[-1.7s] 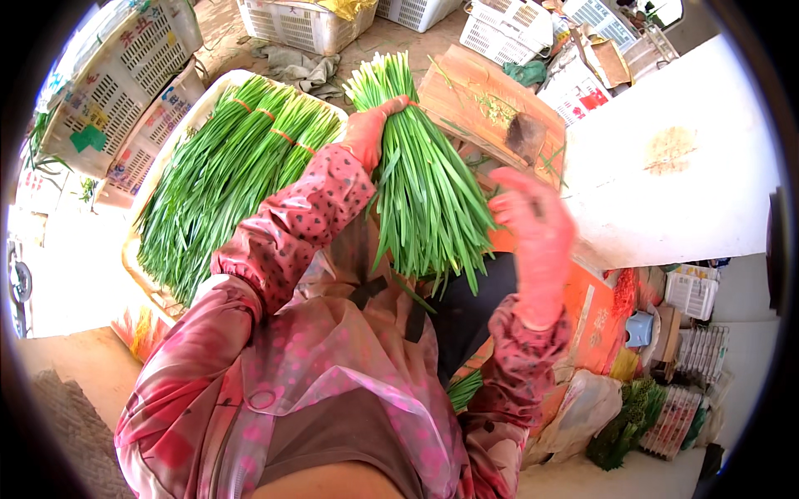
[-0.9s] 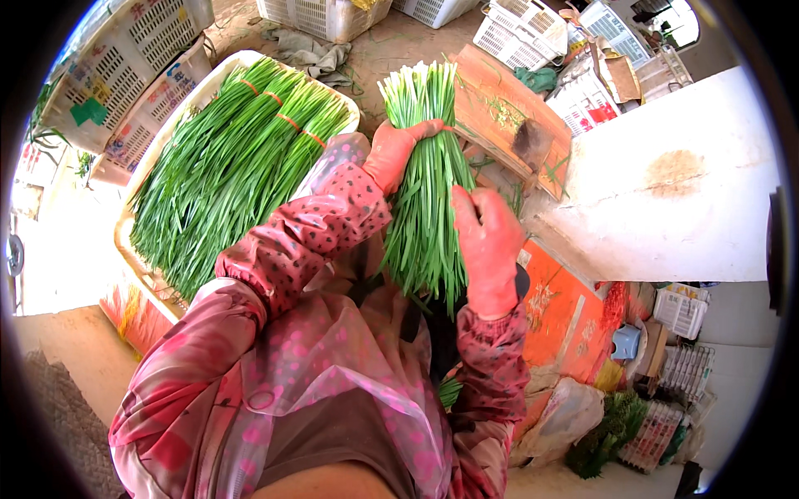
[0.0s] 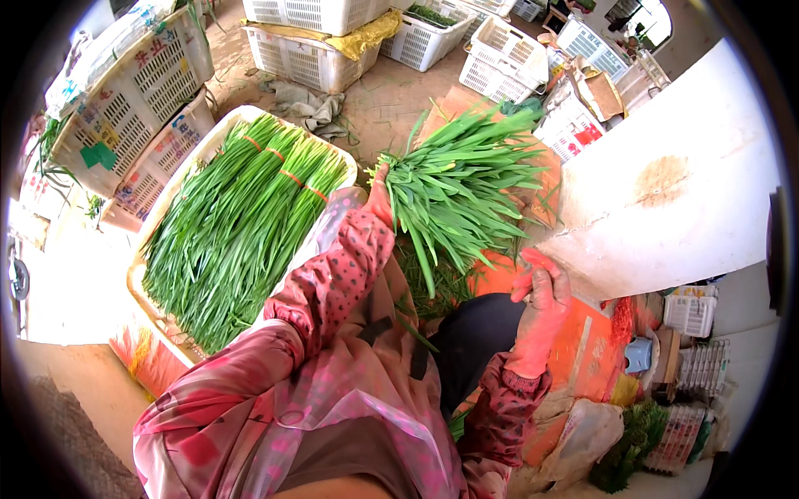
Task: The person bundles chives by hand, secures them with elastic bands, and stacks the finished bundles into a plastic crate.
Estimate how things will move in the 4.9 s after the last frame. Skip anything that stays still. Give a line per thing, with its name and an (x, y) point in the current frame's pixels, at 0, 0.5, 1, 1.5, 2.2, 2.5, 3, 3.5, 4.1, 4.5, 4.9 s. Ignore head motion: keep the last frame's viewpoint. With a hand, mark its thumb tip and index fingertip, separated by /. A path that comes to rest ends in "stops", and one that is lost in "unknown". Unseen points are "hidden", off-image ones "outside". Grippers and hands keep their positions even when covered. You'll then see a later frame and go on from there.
banded chive bundle: (449, 187) (447, 184) (442, 183) (432, 175) (387, 171) (384, 188) (402, 174) (392, 203) (392, 217) (382, 232) (375, 239)
left hand: (385, 160)/(416, 163) (386, 166)/(421, 168) (377, 164)/(411, 167) (370, 166)/(406, 169) (367, 173)/(409, 181) stops
right hand: (541, 268)/(532, 255) (442, 203)/(439, 190) (456, 209)/(450, 194) (405, 267)/(392, 283) (363, 196)/(369, 147) (318, 264)/(311, 237) (316, 311)/(296, 288) (410, 208)/(405, 175) (514, 166)/(509, 134) (390, 213)/(389, 201) (396, 218)/(385, 196)

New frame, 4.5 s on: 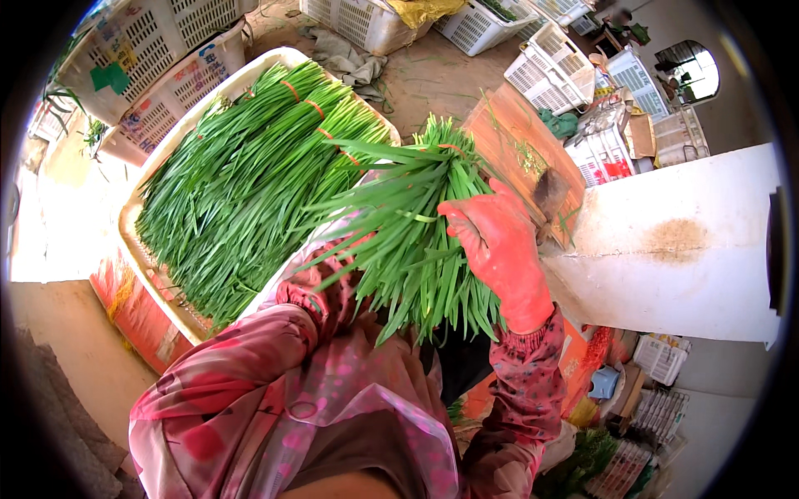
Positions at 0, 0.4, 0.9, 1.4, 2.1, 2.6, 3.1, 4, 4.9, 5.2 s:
banded chive bundle: (422, 225) (414, 230) (424, 232) (435, 233) (450, 191) (464, 160) (477, 167) (502, 276) (484, 267) (460, 251)
single chive leaf: hidden hidden (501, 225) (629, 252) hidden hidden hidden hidden hidden hidden
right hand: (451, 217)/(453, 204) (448, 218)/(444, 194) (465, 216)/(465, 204) (607, 232)/(603, 225) (510, 168)/(517, 157) (526, 197)/(533, 188) (431, 197)/(429, 163) (590, 287)/(574, 254) (532, 264)/(548, 251) (572, 265)/(607, 252)

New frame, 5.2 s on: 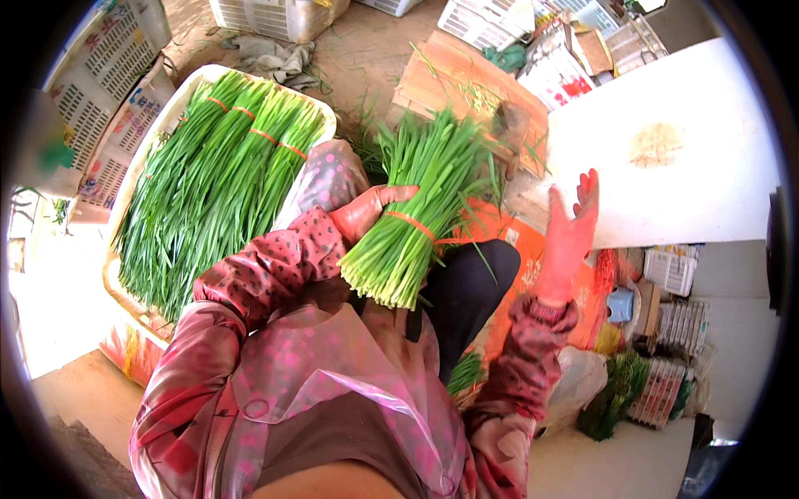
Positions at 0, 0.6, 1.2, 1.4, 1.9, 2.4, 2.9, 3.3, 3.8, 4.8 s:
banded chive bundle: (418, 206) (438, 168) (369, 192) (392, 213) (407, 235) (251, 115) (153, 144) (177, 132) (186, 138) (185, 139)
left hand: (416, 190)/(435, 205) (363, 149)/(383, 161) (386, 181)/(373, 129) (394, 186)/(407, 148) (430, 200)/(412, 147) (265, 74)/(266, 21) (174, 107)/(154, 69) (202, 107)/(185, 81) (216, 111)/(212, 98) (211, 111)/(202, 98)
right hand: (542, 190)/(579, 168) (423, 202)/(467, 153) (405, 204)/(432, 176) (470, 133)/(468, 106) (460, 192)/(453, 170) (348, 77)/(371, 28) (363, 129)/(353, 126) (376, 137)/(368, 137) (338, 117)/(333, 119) (272, 78)/(272, 80)

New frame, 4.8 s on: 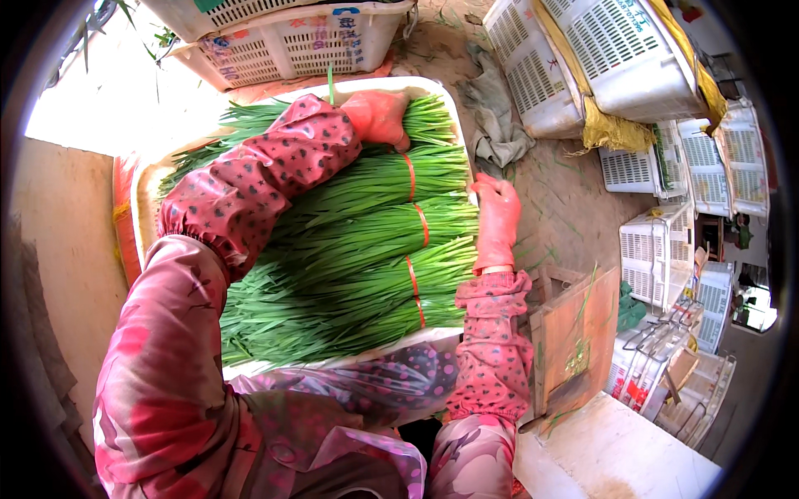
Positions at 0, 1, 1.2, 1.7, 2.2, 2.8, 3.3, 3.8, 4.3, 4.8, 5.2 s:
banded chive bundle: (350, 135) (287, 159) (295, 153) (296, 146) (299, 145) (286, 148) (302, 124) (324, 130) (322, 126) stops
left hand: (403, 146)/(409, 110) (335, 161)/(324, 105) (334, 154)/(321, 100) (332, 147)/(326, 102) (335, 118)/(328, 87) (353, 174)/(341, 121) (336, 105)/(335, 70) (330, 125)/(315, 111) (325, 111)/(316, 95) (353, 204)/(345, 154) (350, 204)/(345, 154)
right hand: (485, 185)/(483, 181) (389, 110)/(397, 107) (371, 114)/(375, 102) (322, 155)/(328, 126) (316, 206)/(327, 203) (346, 151)/(351, 118) (342, 142)/(350, 106) (329, 148)/(340, 113) (492, 235)/(494, 217) (485, 237)/(493, 218) (499, 261)/(499, 248)

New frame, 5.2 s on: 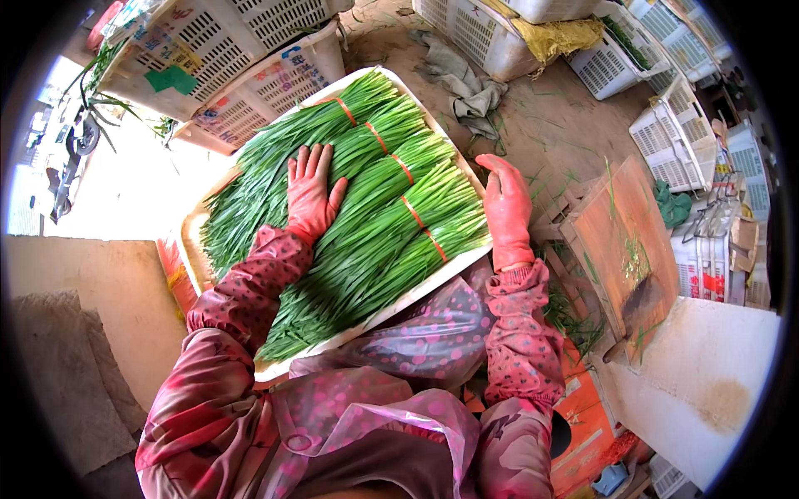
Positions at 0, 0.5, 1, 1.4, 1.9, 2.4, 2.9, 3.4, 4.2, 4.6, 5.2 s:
banded chive bundle: hidden hidden hidden hidden hidden hidden hidden hidden (419, 461) (431, 475) (608, 422)
left hand: (348, 180)/(329, 145) (346, 181)/(328, 146) (349, 176)/(332, 141) (405, 279)/(413, 237) (374, 134)/(376, 126) (272, 195)/(259, 179) (354, 223)/(334, 186) (476, 302)/(494, 267) (498, 267)/(511, 228) (493, 333)/(499, 313) (522, 456)/(554, 405)
right hand: (488, 173)/(481, 161) (484, 205)/(486, 200) (456, 229)/(465, 225) (585, 299)/(582, 297) (498, 362)/(494, 360) (481, 369)/(479, 370) (470, 364)/(472, 366) (523, 474)/(530, 462) (370, 450)/(390, 463) (410, 479)/(417, 471) (574, 435)/(590, 416)

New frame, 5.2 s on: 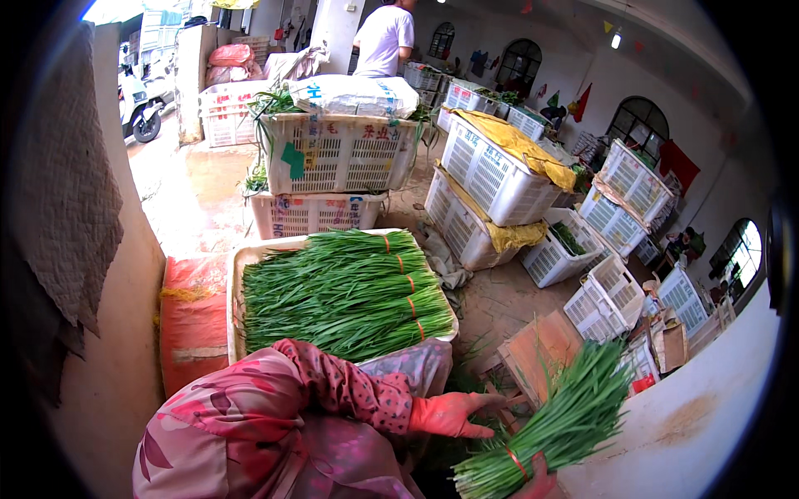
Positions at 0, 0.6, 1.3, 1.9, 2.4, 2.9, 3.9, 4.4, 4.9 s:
banded chive bundle: (556, 424) (475, 366) (478, 387) (483, 387) (475, 395) stops
left hand: (489, 435)/(503, 397) (461, 377)/(472, 370) (466, 393)/(468, 381) (472, 391)/(478, 381) (467, 392)/(474, 384) (463, 406)/(474, 395) (464, 385)/(472, 399) (468, 396)/(471, 385) (461, 401)/(474, 394)
right hand: (530, 438)/(539, 432) (503, 408)/(515, 402) (467, 406)/(481, 406) (479, 398)/(492, 394) (486, 413)/(494, 410) (485, 414)/(495, 411) (503, 423)/(500, 415) (462, 406)/(478, 402) (482, 407)/(490, 404)

